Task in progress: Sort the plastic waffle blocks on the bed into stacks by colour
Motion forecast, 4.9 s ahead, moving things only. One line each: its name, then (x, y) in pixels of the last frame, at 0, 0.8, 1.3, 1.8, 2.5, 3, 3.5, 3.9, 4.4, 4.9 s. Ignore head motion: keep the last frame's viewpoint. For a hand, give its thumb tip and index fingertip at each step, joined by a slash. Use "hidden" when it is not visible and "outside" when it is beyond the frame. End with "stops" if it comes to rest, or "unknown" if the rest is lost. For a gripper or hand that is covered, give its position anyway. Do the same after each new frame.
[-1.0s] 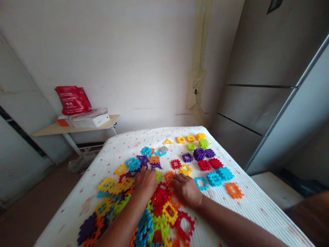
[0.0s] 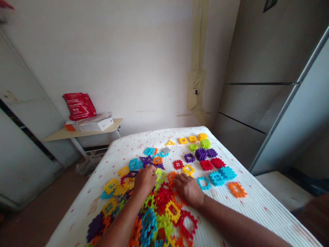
green window waffle block: (159, 176) (154, 182) (155, 184) (191, 144) (191, 147) stops
green open-frame waffle block: hidden hidden hidden (159, 176) (159, 176) (159, 176) (161, 176) (157, 171) (147, 184) (144, 183)
left hand: (153, 174)/(155, 173) (149, 184)/(148, 183) (153, 185)/(152, 184) (150, 184)/(151, 184) (151, 184)/(151, 184) (152, 186)/(155, 183) (155, 175)/(155, 177) (153, 169)/(152, 173) (143, 184)/(141, 179) (145, 187)/(142, 185)
right hand: (175, 185)/(176, 187) (160, 189)/(156, 176) (154, 194)/(151, 180) (190, 143)/(190, 139) (189, 147)/(189, 144) (178, 190)/(178, 191) (176, 195)/(175, 192) (176, 195)/(175, 193) (178, 186)/(175, 187) (150, 193)/(148, 176)

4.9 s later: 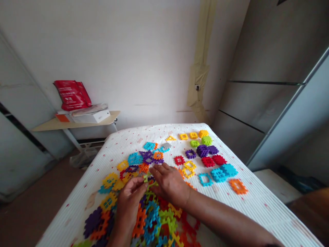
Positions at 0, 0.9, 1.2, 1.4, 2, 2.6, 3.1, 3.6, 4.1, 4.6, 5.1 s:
green open-frame waffle block: (147, 178) (183, 142) (182, 144) (181, 145) (184, 145) stops
pile of mixed-colour waffle blocks: (150, 203) (150, 203) (150, 203) (150, 203) (150, 203) (148, 220) (145, 217) (141, 199) (140, 197) (141, 194) (139, 201)
left hand: (147, 183)/(143, 181) (142, 180)/(140, 180) (141, 180)/(140, 181) (141, 180)/(140, 181) (137, 182)/(137, 181) outside/(114, 244) outside (151, 238)/(160, 216) (95, 227)/(90, 210) (84, 210)/(85, 205) (88, 211)/(96, 201)
right hand: (152, 189)/(150, 172) (184, 145)/(184, 141) (183, 146)/(183, 143) (182, 146)/(182, 143) (186, 176)/(184, 172) outside/(187, 242) outside (158, 245)/(153, 204) (176, 186)/(177, 171) (171, 185)/(174, 171) (175, 182)/(175, 169)

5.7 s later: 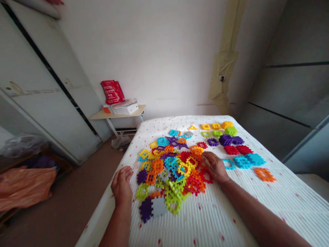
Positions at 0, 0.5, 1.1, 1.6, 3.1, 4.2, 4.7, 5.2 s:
yellow square waffle block: (154, 145) (154, 145) (154, 145) (154, 145) (156, 135) (212, 118) (213, 121) (214, 124)
left hand: (125, 171)/(127, 168) (127, 170)/(129, 168) (129, 170)/(130, 168) (129, 169)/(130, 168) (155, 137)/(153, 135) unknown
right hand: (204, 158)/(200, 156) (203, 159)/(200, 161) (203, 159)/(200, 162) (202, 160)/(200, 164) (201, 157)/(199, 159) (213, 124)/(210, 117) unknown

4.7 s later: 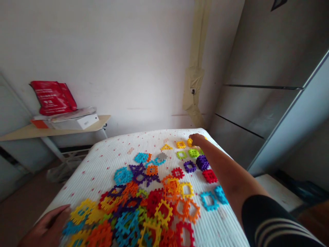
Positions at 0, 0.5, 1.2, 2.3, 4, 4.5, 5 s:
yellow square waffle block: (189, 140) (189, 142) (186, 147) (186, 147) hidden hidden hidden
yellow window waffle block: (83, 211) (83, 211) (78, 214) (112, 223) (190, 142) stops

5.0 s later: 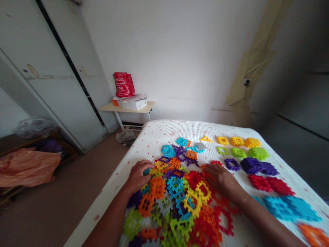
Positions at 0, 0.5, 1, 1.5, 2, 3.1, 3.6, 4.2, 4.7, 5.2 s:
yellow solid waffle block: (153, 171) (158, 166) (158, 168) (156, 164) (203, 135) (251, 141) (253, 142) stops
yellow window waffle block: hidden hidden hidden hidden hidden hidden (159, 161) (161, 161) (168, 159) (170, 165)
left hand: (149, 175)/(154, 169) (154, 166)/(157, 166) (156, 166)/(157, 164) (155, 164)/(156, 160) (158, 167)/(160, 164) (158, 168)/(160, 167) (154, 162)/(155, 158) (165, 164)/(164, 162) (163, 158)/(163, 158) (166, 162)/(163, 155)
right hand: (207, 176)/(202, 172) (206, 175)/(201, 169) (162, 182)/(161, 162) (154, 172)/(157, 166) (202, 142)/(201, 131) (250, 142)/(249, 137) (224, 157)/(218, 148) (202, 186)/(198, 184) (202, 186)/(199, 184) (192, 173)/(188, 166)

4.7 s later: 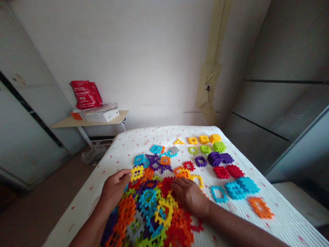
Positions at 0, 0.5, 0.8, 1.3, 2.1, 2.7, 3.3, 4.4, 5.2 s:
yellow window waffle block: (137, 173) (138, 180) (138, 180) (149, 171) (202, 138) (202, 139) (200, 141) stops
yellow lattice waffle block: hidden hidden hidden hidden hidden hidden (114, 201) (122, 190) (121, 185)
left hand: (131, 173)/(133, 173) (134, 177)/(132, 170) (134, 178)/(132, 170) (136, 176)/(133, 169) (138, 178)/(138, 175) (137, 179)/(138, 176) (115, 179)/(118, 175) (121, 193)/(122, 179) (117, 187)/(116, 176)
right hand: (173, 192)/(171, 191) (162, 182)/(158, 176) (141, 187)/(139, 175) (151, 179)/(148, 164) (203, 138)/(204, 135) (206, 140)/(200, 132) (187, 190)/(181, 185) (184, 204)/(180, 202) (183, 205)/(181, 201)

